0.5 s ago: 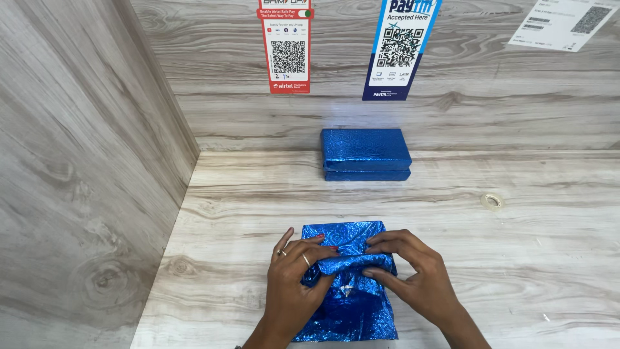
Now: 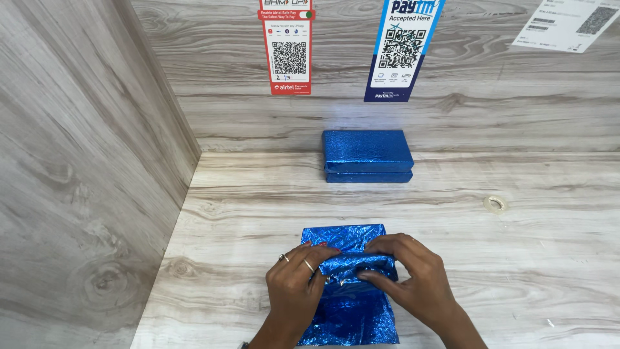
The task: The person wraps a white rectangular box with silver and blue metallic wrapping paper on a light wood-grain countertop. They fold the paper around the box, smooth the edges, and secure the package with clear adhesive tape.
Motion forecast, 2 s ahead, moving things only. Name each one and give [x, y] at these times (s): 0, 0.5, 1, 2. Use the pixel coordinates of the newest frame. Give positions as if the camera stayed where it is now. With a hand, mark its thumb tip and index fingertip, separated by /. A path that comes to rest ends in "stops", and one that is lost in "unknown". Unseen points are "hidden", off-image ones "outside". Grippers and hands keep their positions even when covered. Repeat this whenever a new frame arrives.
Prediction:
left hand: [321, 264]/[335, 251] [331, 271]/[340, 253] [326, 276]/[338, 263] [328, 294]/[338, 290]
right hand: [364, 276]/[372, 253] [372, 265]/[372, 251] [373, 269]/[371, 253] [367, 300]/[363, 291]

